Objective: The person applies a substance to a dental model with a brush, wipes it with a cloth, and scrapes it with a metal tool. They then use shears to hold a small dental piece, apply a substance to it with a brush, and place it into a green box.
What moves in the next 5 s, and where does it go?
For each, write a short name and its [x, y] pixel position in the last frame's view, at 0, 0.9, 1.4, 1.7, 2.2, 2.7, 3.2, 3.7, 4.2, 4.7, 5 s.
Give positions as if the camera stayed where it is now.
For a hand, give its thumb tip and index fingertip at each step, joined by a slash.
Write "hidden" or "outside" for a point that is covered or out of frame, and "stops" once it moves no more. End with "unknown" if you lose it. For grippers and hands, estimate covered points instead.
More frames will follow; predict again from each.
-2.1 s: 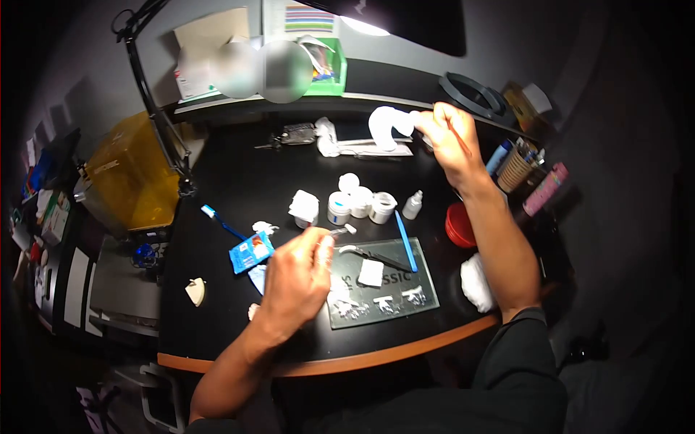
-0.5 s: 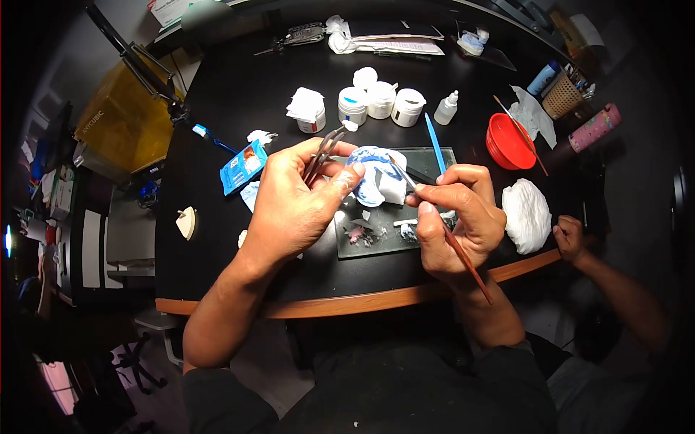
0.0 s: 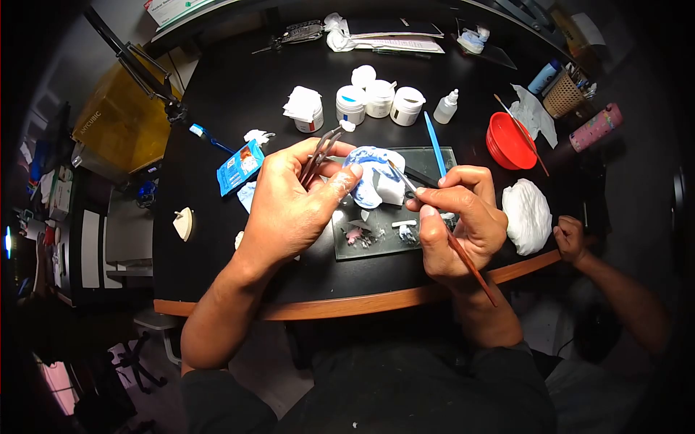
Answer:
thin brush with red-brown handle: [443, 230] [445, 234] [441, 231] [484, 238] [466, 226] [455, 230] [468, 209] [477, 160] [482, 156] [480, 140] [476, 161]
right hand: [431, 209]/[421, 196] [427, 214]/[415, 198] [421, 212]/[408, 196] [467, 219]/[461, 201] [445, 210]/[438, 197] [436, 215]/[427, 203] [447, 193]/[439, 177] [455, 160]/[448, 158] [471, 150]/[459, 145] [489, 126]/[461, 126] [446, 149]/[425, 140]

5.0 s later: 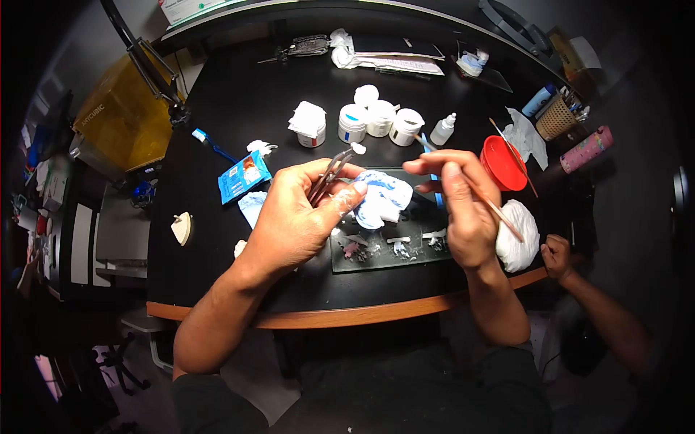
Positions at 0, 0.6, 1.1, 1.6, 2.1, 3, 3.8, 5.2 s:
thin brush with red-brown handle: [470, 184] [446, 207] [445, 205] [458, 189] [474, 204] [480, 212] [475, 215] hidden
right hand: [444, 172]/[424, 163] [395, 207]/[408, 187] [395, 206]/[407, 186] [452, 186]/[436, 160] [458, 195]/[451, 183] [460, 205]/[452, 198] [453, 207]/[446, 203] [476, 160]/[449, 160]

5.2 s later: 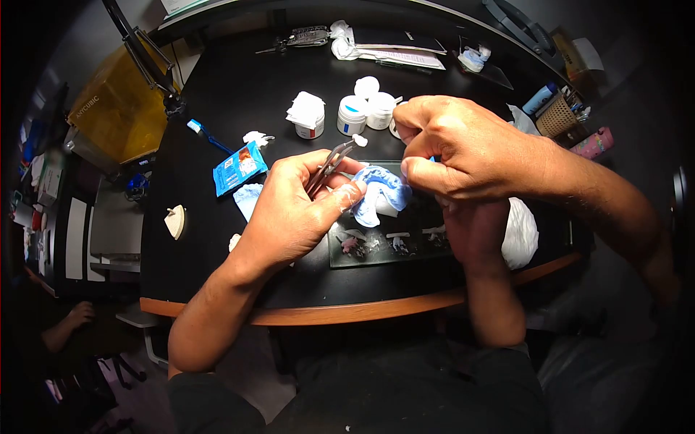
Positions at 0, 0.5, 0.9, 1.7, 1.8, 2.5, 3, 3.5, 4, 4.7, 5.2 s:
thin brush with red-brown handle: hidden hidden [434, 182] [447, 183] [447, 183] [447, 182] [474, 187] [466, 202] stops
right hand: [479, 155]/[452, 154] [479, 161]/[452, 160] [453, 166]/[441, 181] [466, 177]/[456, 177] [465, 177]/[456, 177] [463, 176]/[453, 172] [460, 178]/[446, 167] [415, 203]/[430, 176] [406, 207]/[428, 179] stops

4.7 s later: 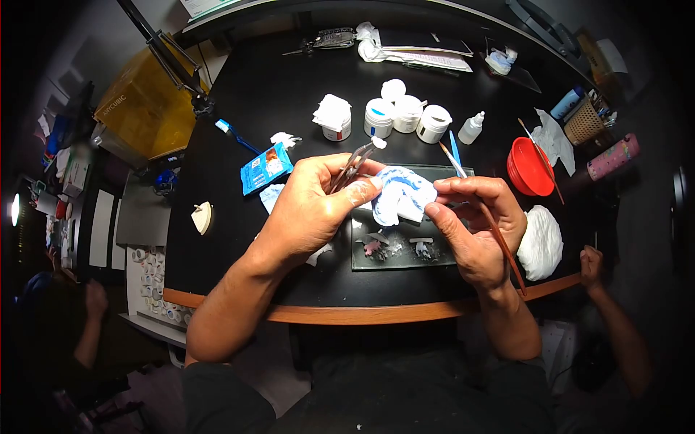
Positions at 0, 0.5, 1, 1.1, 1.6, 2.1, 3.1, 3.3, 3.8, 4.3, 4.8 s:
blue and white dental model: [403, 192] [403, 192] [403, 192] [403, 193] [403, 192] [407, 194] outside outside outside hidden hidden
thin brush with red-brown handle: [486, 215] [486, 214] [487, 214] [486, 214] [487, 215] [484, 219] outside outside outside outside outside
metal forceps gripping a small white dental piece: [351, 168] [351, 168] [351, 168] [351, 168] [349, 169] [354, 170] [342, 157] [342, 157] [343, 158] [346, 157] [351, 155]
left hand: [382, 183]/[390, 173] [383, 187]/[388, 175] [384, 187]/[386, 176] [383, 186]/[386, 175] [380, 190]/[384, 176] [384, 194]/[385, 179] [371, 177]/[376, 166] stops
right hand: [430, 211]/[451, 185] [430, 209]/[450, 185] [431, 209]/[449, 183] [431, 209]/[449, 184] [431, 209]/[448, 184] [423, 216]/[446, 182] outside outside outside outside outside

